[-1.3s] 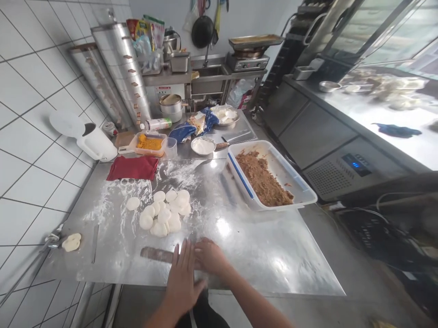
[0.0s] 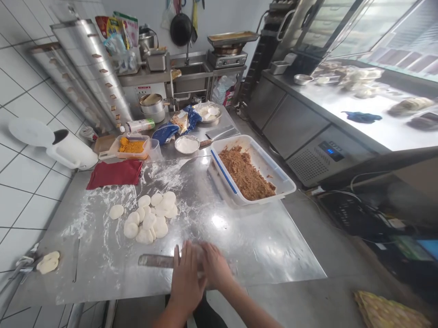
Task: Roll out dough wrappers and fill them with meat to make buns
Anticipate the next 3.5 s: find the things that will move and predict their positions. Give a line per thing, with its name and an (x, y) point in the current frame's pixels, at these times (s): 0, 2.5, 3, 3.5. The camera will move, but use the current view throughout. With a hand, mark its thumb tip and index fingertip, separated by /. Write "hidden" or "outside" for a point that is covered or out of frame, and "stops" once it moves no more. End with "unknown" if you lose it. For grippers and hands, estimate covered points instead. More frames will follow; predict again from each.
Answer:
dark wooden rolling pin: (185, 264) (165, 286) (177, 259) (179, 273)
round white dough wrapper: (198, 255) (111, 251) stops
round white dough wrapper: hidden (181, 265) (186, 260) (191, 255)
left hand: (203, 284)/(197, 257) (188, 281)/(177, 258) (198, 278)/(186, 251) (205, 285)/(194, 258)
right hand: (205, 255)/(198, 251) (185, 253)/(180, 256) (194, 252)/(189, 253) (199, 250)/(194, 253)

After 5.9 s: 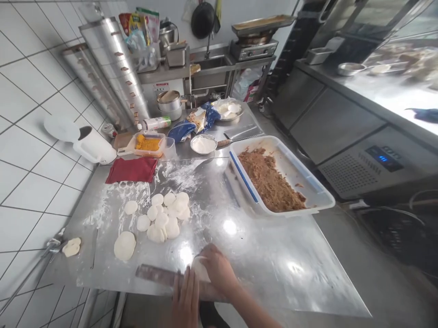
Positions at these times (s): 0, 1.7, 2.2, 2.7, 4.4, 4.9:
dark wooden rolling pin: (183, 282) hidden hidden (173, 257) (200, 265) (169, 274)
round white dough wrapper: (201, 269) (190, 273) (124, 247) stops
right hand: (207, 258)/(202, 263) (186, 271)/(181, 262) (116, 206)/(121, 201) (196, 261)/(191, 261) (219, 265)/(214, 260) (154, 226)/(153, 218)

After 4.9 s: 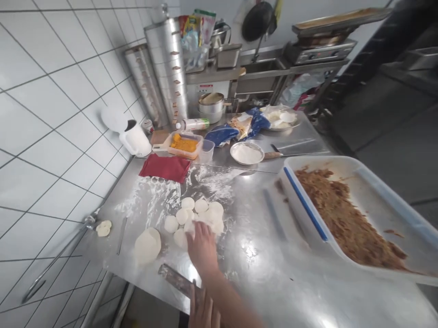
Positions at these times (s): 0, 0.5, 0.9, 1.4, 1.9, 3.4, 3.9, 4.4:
dark wooden rolling pin: (196, 293) (200, 284) (219, 292) (219, 307) (221, 321) (199, 287) (216, 306) (220, 326)
round white dough wrapper: (191, 228) (213, 262) (234, 295) (233, 298) (240, 309) (149, 246) stops
round white dough wrapper: hidden hidden hidden hidden hidden hidden (235, 297) (241, 310)
left hand: (225, 314)/(225, 296) (228, 307)/(220, 275) (240, 322)/(235, 287) outside/(248, 305) outside/(251, 309) (227, 315)/(217, 278) (235, 324)/(239, 301) outside/(248, 314)
right hand: (189, 235)/(187, 225) (230, 289)/(219, 283) (245, 298)/(234, 288) (254, 301)/(245, 302) (267, 309)/(253, 299) (225, 289)/(219, 290) (244, 296)/(236, 298) (259, 304)/(247, 301)

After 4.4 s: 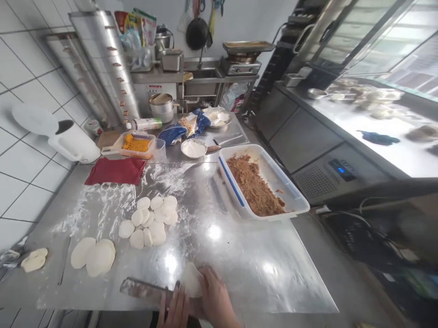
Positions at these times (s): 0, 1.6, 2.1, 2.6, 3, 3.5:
dark wooden rolling pin: (171, 299) hidden (162, 268) (166, 291) (170, 304) (179, 277)
round white dough wrapper: (192, 279) (82, 253) stops
round white dough wrapper: (126, 229) (126, 220) (153, 243) (187, 273) (191, 278) hidden
right hand: (201, 267)/(194, 269) (106, 228)/(107, 222) (177, 267)/(170, 267) (197, 265)/(190, 267) (200, 265)/(193, 269) (201, 266)/(193, 262)

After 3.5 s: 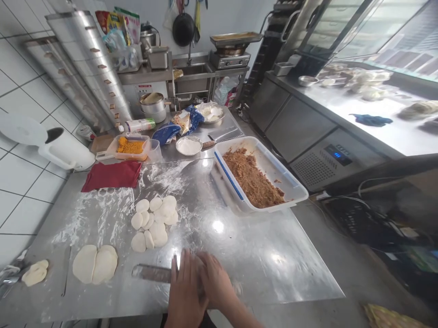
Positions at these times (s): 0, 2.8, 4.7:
dark wooden rolling pin: (182, 278) (178, 273) (162, 283)
left hand: (207, 295)/(198, 265) (204, 292)/(193, 262) (185, 288)/(175, 264)

